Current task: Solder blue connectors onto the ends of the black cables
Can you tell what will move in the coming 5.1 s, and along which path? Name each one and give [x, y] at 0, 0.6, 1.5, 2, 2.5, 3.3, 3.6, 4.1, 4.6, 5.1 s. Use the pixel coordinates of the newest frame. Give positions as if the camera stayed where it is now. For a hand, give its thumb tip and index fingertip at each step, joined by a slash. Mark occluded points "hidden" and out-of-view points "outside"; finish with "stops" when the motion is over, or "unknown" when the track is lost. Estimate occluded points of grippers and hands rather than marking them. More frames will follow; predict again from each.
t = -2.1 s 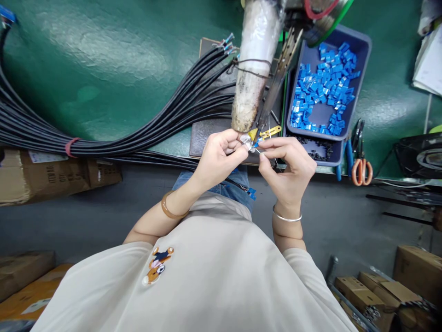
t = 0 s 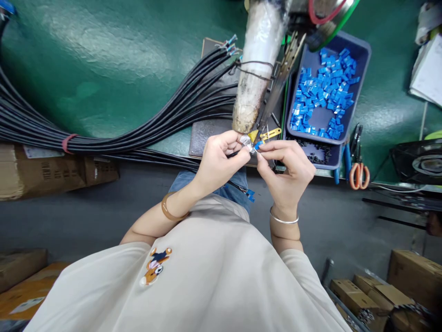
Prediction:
blue connector: [258, 146] [256, 147] [257, 148] [262, 159] [251, 168] [255, 160] [257, 157] [255, 155] [256, 159] [256, 159]
black cable: [162, 154] [161, 155] [164, 155] [165, 156] [152, 166] [162, 162] [161, 162] [161, 158] stops
thin silver solder wire: [268, 134] [268, 134] [266, 136] [277, 144] [290, 155] [271, 147] [274, 150] [274, 154] [275, 150] [271, 148]
left hand: [251, 150]/[246, 154] [249, 153]/[247, 155] [249, 151]/[248, 155] [253, 167]/[250, 164] [244, 174]/[233, 181] [250, 173]/[247, 174] [250, 164]/[242, 167] [247, 162]/[244, 165] [248, 164]/[244, 166] [249, 170]/[246, 169]
right hand: [260, 156]/[259, 161] [260, 157]/[260, 161] [259, 156]/[259, 160] [282, 163]/[285, 165] [275, 174]/[271, 172] [253, 167]/[252, 168] [259, 169]/[257, 169] [253, 172]/[249, 164] [258, 169]/[257, 159] [252, 168]/[252, 171]

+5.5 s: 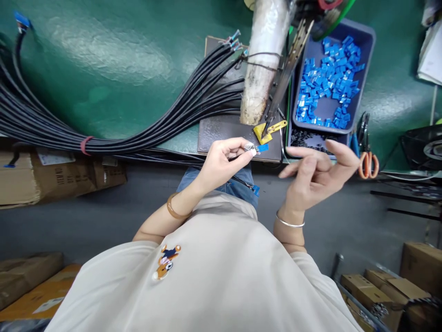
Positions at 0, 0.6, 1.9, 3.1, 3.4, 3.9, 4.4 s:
blue connector: [263, 148] [263, 138] [263, 137] [264, 147] [264, 142] [266, 138] [266, 139]
thin silver solder wire: [283, 145] [281, 126] [281, 125] [284, 137] [284, 132] [282, 126] [283, 126]
left hand: [255, 153]/[255, 155] [261, 139]/[256, 147] [261, 140]/[257, 146] [256, 152]/[257, 155] [256, 148]/[258, 153] [259, 141]/[260, 147] [258, 142]/[260, 148]
right hand: [308, 157]/[319, 147] [267, 154]/[268, 156] [267, 154]/[268, 156] [294, 158]/[303, 148] [267, 158]/[268, 160] [268, 153]/[268, 154] [268, 153]/[269, 153]

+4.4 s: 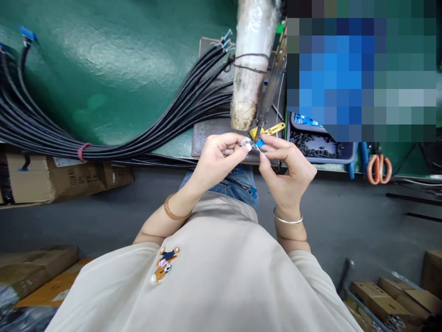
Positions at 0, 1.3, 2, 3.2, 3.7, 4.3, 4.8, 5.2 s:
blue connector: [259, 144] [258, 144] [259, 143] [261, 158] [260, 157] [258, 153] [258, 145] [259, 141]
thin silver solder wire: [277, 130] [277, 129] [276, 129] [271, 142] [274, 148] [274, 137] [278, 133] [276, 127]
left hand: [251, 147]/[254, 153] [252, 147]/[250, 156] [256, 147]/[250, 156] [249, 168]/[244, 170] [249, 166]/[249, 164] [250, 158]/[251, 161] [253, 149]/[252, 153] [255, 145]/[252, 149]
right hand: [262, 158]/[262, 159] [263, 156]/[262, 159] [264, 155]/[264, 158] [262, 168]/[258, 164] [280, 162]/[280, 165] [262, 160]/[260, 158] [263, 161]/[265, 164] [263, 156]/[265, 160]

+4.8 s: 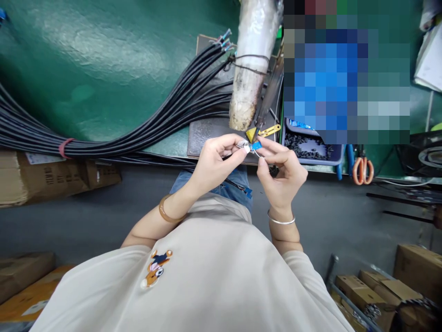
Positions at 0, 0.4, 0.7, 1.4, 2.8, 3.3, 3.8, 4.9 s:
blue connector: [256, 146] [256, 142] [255, 145] [256, 145] [258, 154] [257, 150] [258, 160] [257, 150]
thin silver solder wire: [275, 135] [273, 129] [275, 130] [274, 130] [274, 139] [274, 134] [269, 144] [275, 132]
left hand: [251, 149]/[249, 153] [253, 146]/[249, 150] [252, 148]/[248, 151] [252, 149]/[251, 150] [252, 158]/[246, 164] [252, 153]/[248, 158] [252, 163]/[242, 171] [254, 151]/[247, 157]
right hand: [260, 161]/[262, 165] [260, 157]/[262, 160] [258, 161]/[260, 164] [260, 160]/[260, 162] [262, 165]/[263, 167] [262, 159]/[263, 159] [273, 158]/[277, 163] [259, 164]/[261, 166]

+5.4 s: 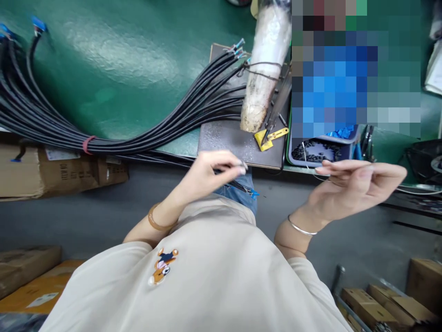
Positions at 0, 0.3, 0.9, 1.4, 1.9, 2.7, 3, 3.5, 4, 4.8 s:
blue connector: [247, 167] [237, 175] hidden hidden hidden hidden hidden hidden hidden hidden
black cable: [169, 159] [158, 161] hidden hidden hidden hidden hidden hidden hidden hidden
black cable: hidden [168, 141] [163, 162] [174, 157] [183, 160] [173, 161] [168, 158] [165, 159] [170, 160] [168, 161]
thin silver solder wire: [306, 159] [319, 151] [336, 141] [283, 150] [302, 136] [327, 117] [313, 101] [300, 149] hidden hidden
small black sleeve: hidden hidden hidden [283, 170] [263, 167] hidden hidden hidden hidden hidden
small black sleeve: hidden hidden hidden hidden hidden hidden hidden [318, 159] [264, 161] [265, 163]
left hand: [244, 170]/[243, 170] [234, 118]/[231, 121] [260, 202]/[258, 204] [256, 164]/[251, 162] [260, 172]/[255, 174] [260, 196]/[283, 196] [251, 164]/[254, 167] [257, 164]/[255, 167] [256, 166]/[258, 167] [254, 168]/[254, 162]

